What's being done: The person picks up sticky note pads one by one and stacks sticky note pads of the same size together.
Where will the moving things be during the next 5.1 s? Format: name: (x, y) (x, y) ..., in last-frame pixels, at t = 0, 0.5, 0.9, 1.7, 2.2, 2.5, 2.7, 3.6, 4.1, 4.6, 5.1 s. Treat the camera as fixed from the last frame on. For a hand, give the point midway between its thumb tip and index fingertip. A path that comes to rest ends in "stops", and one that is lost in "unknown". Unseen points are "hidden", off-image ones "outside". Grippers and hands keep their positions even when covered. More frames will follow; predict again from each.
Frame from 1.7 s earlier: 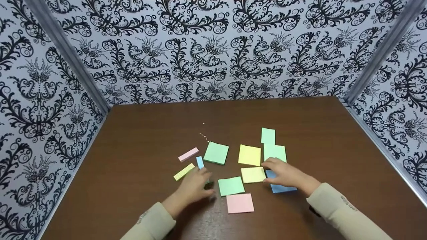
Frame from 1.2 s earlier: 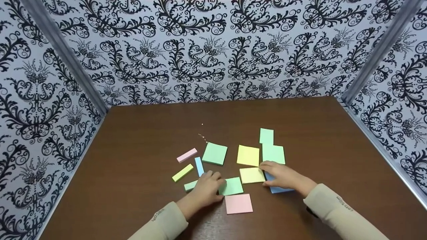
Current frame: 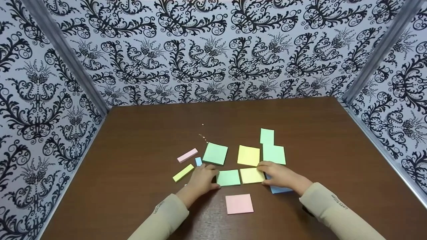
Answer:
yellow rectangular sticky note pad: (252, 175) (252, 175) (252, 175) (253, 175) (253, 175) (253, 170) (247, 169) (227, 175) stops
right hand: (261, 178) (260, 177) (260, 178) (260, 177) (260, 177) (260, 172) (255, 172) (235, 178) stops

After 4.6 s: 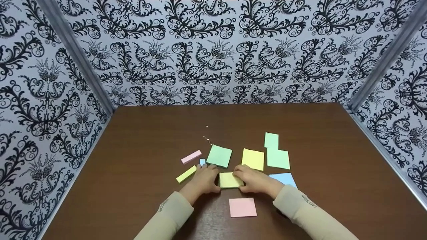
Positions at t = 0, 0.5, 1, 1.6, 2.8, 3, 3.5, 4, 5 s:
right hand: (238, 182) (238, 182) (238, 183) (238, 184) (237, 184) (237, 184) (236, 183) (257, 162) (252, 184)

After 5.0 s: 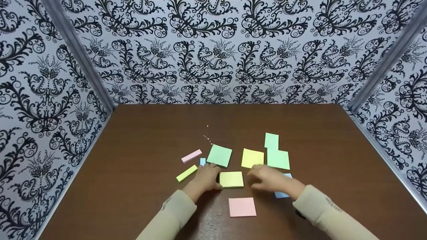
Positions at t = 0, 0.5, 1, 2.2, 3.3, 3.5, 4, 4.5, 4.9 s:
pink rectangular sticky note pad: (242, 207) (242, 207) (243, 207) (232, 178) stops
right hand: (252, 184) (248, 209) (249, 209) (239, 181) stops

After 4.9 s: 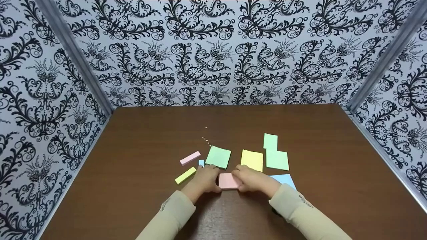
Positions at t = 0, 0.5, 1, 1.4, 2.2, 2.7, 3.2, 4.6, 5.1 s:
green rectangular sticky note pad: (270, 141) (270, 141) (270, 141) (270, 141) (271, 140) (288, 141) (305, 149) (310, 169) (309, 175)
right hand: (237, 183) (239, 185) (238, 185) (247, 166) (262, 151) (280, 150) (299, 159) (316, 176) (314, 181)

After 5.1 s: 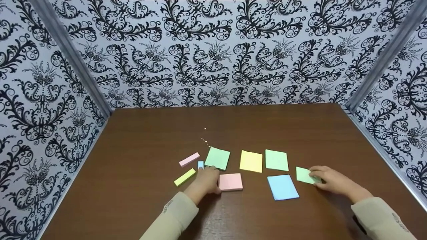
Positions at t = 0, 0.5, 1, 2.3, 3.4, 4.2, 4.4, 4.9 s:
green rectangular sticky note pad: (309, 176) (300, 181) (296, 183) (306, 210) (269, 219) (248, 206) stops
blue square sticky note pad: (283, 187) (278, 189) (274, 190) stops
right hand: (314, 181) (304, 185) (301, 186) (309, 214) (273, 223) (251, 210) (251, 208) (256, 208)

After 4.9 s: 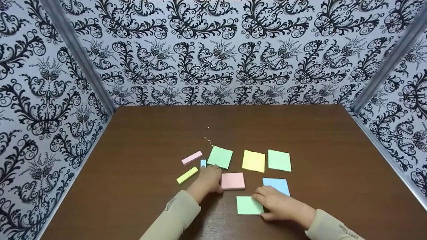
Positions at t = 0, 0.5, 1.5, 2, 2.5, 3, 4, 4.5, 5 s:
green rectangular sticky note pad: (250, 205) (244, 189) (233, 180) stops
right hand: (258, 207) (253, 191) (238, 182) (237, 182) (237, 181) stops

